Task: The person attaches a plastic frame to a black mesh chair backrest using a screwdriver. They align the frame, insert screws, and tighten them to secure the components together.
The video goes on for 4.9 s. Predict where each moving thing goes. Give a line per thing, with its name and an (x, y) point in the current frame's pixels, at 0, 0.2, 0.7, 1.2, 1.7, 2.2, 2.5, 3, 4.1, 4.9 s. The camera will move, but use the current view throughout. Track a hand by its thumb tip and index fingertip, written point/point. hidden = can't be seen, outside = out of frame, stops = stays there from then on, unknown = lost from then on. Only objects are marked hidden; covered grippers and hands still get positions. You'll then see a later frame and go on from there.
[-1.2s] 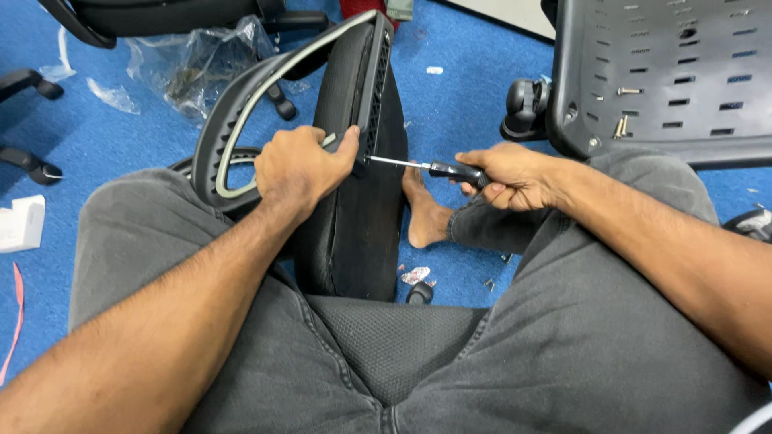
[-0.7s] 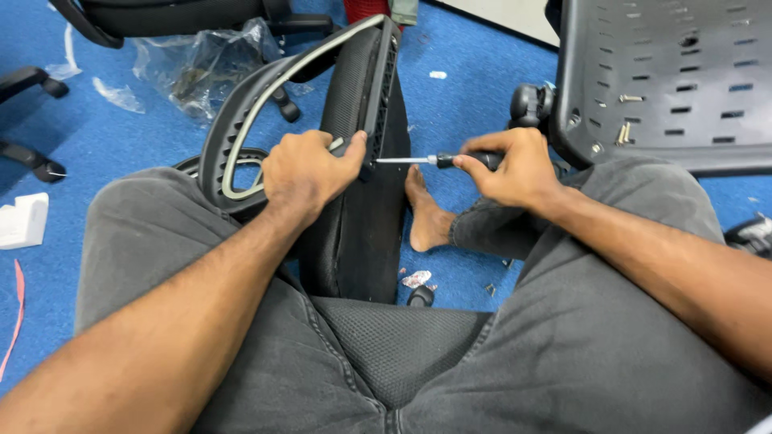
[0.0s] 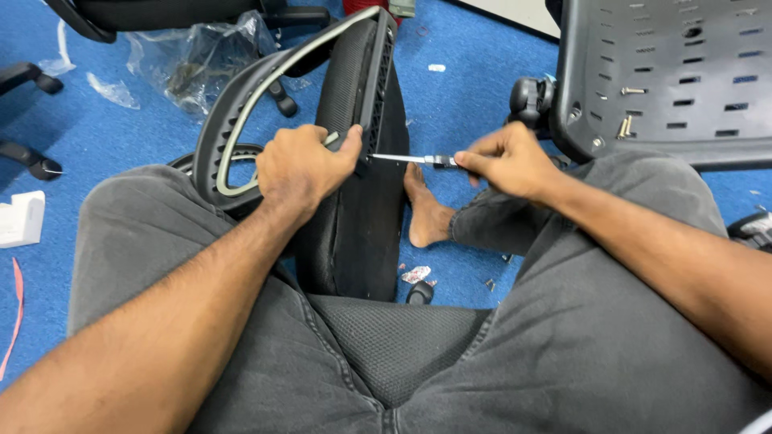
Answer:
right hand: (462, 162)/(464, 163) (459, 172)/(456, 184) (465, 168)/(462, 190) (461, 157)/(463, 172) (466, 161)/(468, 164) (468, 159)/(468, 149) (469, 147)/(469, 165) (467, 159)/(461, 150) (465, 170)/(466, 157) (464, 159)/(466, 139)

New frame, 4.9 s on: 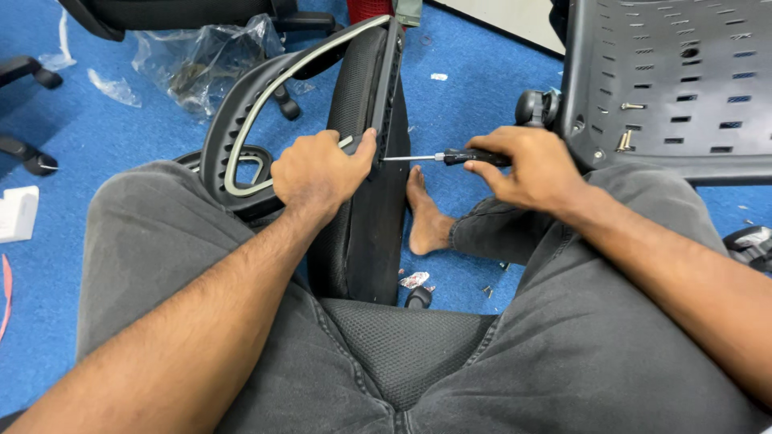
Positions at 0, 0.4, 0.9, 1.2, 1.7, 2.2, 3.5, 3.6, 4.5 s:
black-handled screwdriver: (451, 157) (450, 170) (447, 180) (450, 157) (452, 154) (450, 160) (454, 158) (453, 147) (450, 169)
right hand: (471, 169)/(474, 149) (466, 183)/(471, 174) (454, 172)/(458, 204) (468, 169)/(467, 149) (470, 170)/(466, 147) (472, 166)/(462, 154) (468, 172)/(467, 155) (467, 157)/(470, 140) (461, 163)/(469, 185)

